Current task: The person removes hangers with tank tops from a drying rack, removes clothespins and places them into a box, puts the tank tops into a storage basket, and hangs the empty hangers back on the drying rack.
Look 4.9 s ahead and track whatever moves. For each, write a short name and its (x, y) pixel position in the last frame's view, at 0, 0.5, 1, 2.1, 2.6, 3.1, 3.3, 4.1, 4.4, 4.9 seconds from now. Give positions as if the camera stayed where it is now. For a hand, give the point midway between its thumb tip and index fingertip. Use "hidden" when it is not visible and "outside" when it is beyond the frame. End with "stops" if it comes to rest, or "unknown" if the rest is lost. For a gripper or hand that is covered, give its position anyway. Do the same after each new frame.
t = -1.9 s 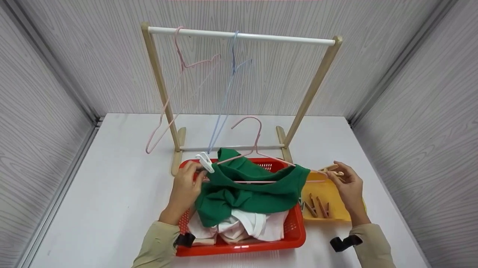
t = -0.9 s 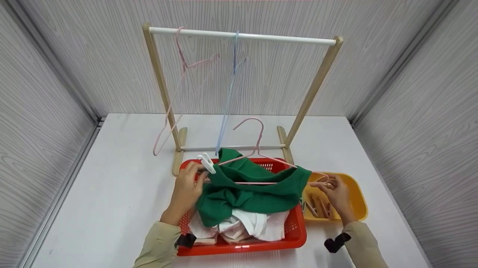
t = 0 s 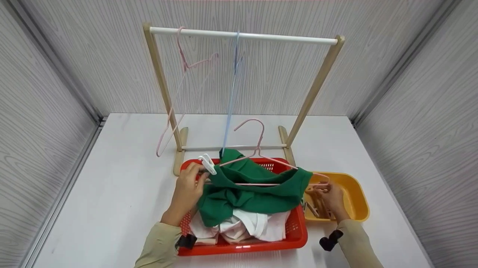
right hand: (314, 183) (316, 183) (319, 182) (324, 179) (328, 172) (325, 167) (322, 166) (302, 165) (293, 166) (272, 171)

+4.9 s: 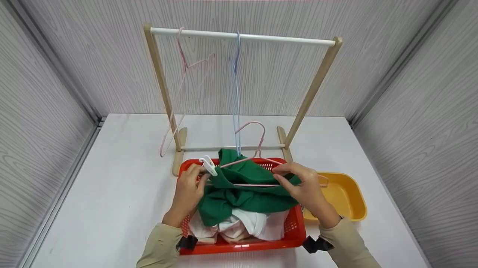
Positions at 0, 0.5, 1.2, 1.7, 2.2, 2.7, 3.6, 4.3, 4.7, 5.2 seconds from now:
green tank top: (247, 194) (246, 195) (239, 198) (235, 201) stops
white clothespin: (209, 166) (209, 166) (211, 166) (210, 167) (209, 166) (208, 168) (210, 169) (212, 165) (210, 170) (217, 175)
right hand: (271, 171) (249, 177) (224, 174) (211, 168) (208, 162) (205, 164) (205, 166) (207, 162) (205, 168) (212, 172)

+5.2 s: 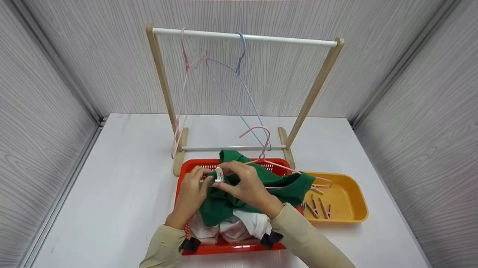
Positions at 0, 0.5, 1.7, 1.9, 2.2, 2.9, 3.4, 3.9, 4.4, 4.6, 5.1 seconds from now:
pink wire hanger: (262, 156) (260, 155) (254, 148) stops
green tank top: (236, 202) (238, 201) (242, 195) (245, 193) stops
white clothespin: (219, 175) (227, 179) (251, 181) (257, 180) (264, 180) (287, 176) (297, 176) (305, 175) (314, 174) (318, 176) (329, 180)
right hand: (213, 173) (220, 176) (245, 178) (251, 177) (259, 176) (280, 173) (292, 172) (299, 169) (309, 170) (312, 171) (323, 176)

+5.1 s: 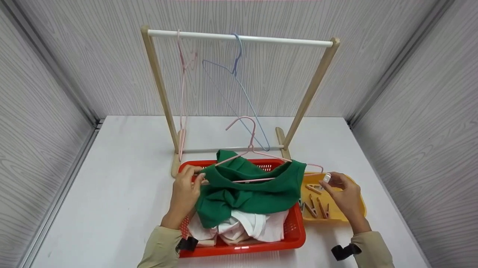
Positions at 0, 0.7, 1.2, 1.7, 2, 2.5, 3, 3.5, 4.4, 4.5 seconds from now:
white clothespin: (326, 179) (331, 183) (331, 189) (334, 194) (335, 197) (335, 201) (332, 204) (334, 207) (336, 210) (336, 210)
right hand: (321, 175) (325, 179) (325, 184) (329, 191) (331, 194) (333, 204) (333, 205) (334, 198) (327, 179) (328, 177)

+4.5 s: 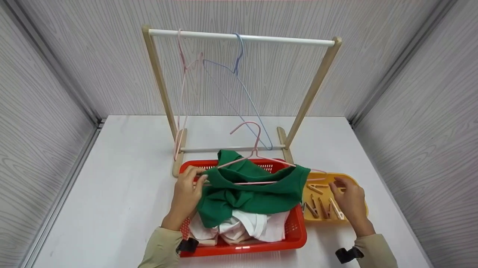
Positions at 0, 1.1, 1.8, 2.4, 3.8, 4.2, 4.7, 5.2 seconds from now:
pink wire hanger: (255, 153) (255, 153) (257, 155) (253, 157) (242, 158) (239, 156) stops
right hand: (329, 177) (313, 169) (301, 171) (299, 173) (303, 172) (313, 174) (314, 181) (302, 191)

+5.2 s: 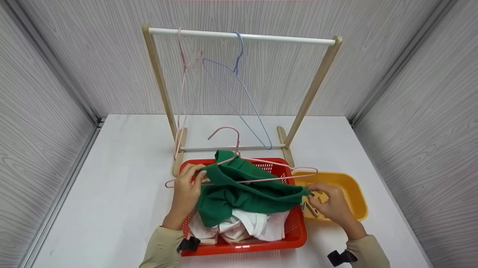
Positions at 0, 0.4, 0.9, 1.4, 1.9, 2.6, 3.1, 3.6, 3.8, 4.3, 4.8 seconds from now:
pink wire hanger: (238, 153) (239, 155) (243, 161) (245, 161) (246, 161) (247, 162) (248, 162) (252, 163) (257, 163) (275, 161) (294, 159)
left hand: (204, 165) (205, 166) (208, 169) (210, 170) (210, 170) (211, 171) (212, 170) (212, 172) (209, 170) (204, 169) (201, 167)
right hand: (302, 191) (287, 208) (271, 222) (273, 215) (281, 200) (291, 179) (291, 180) (295, 179) (300, 179) (317, 179) (336, 182)

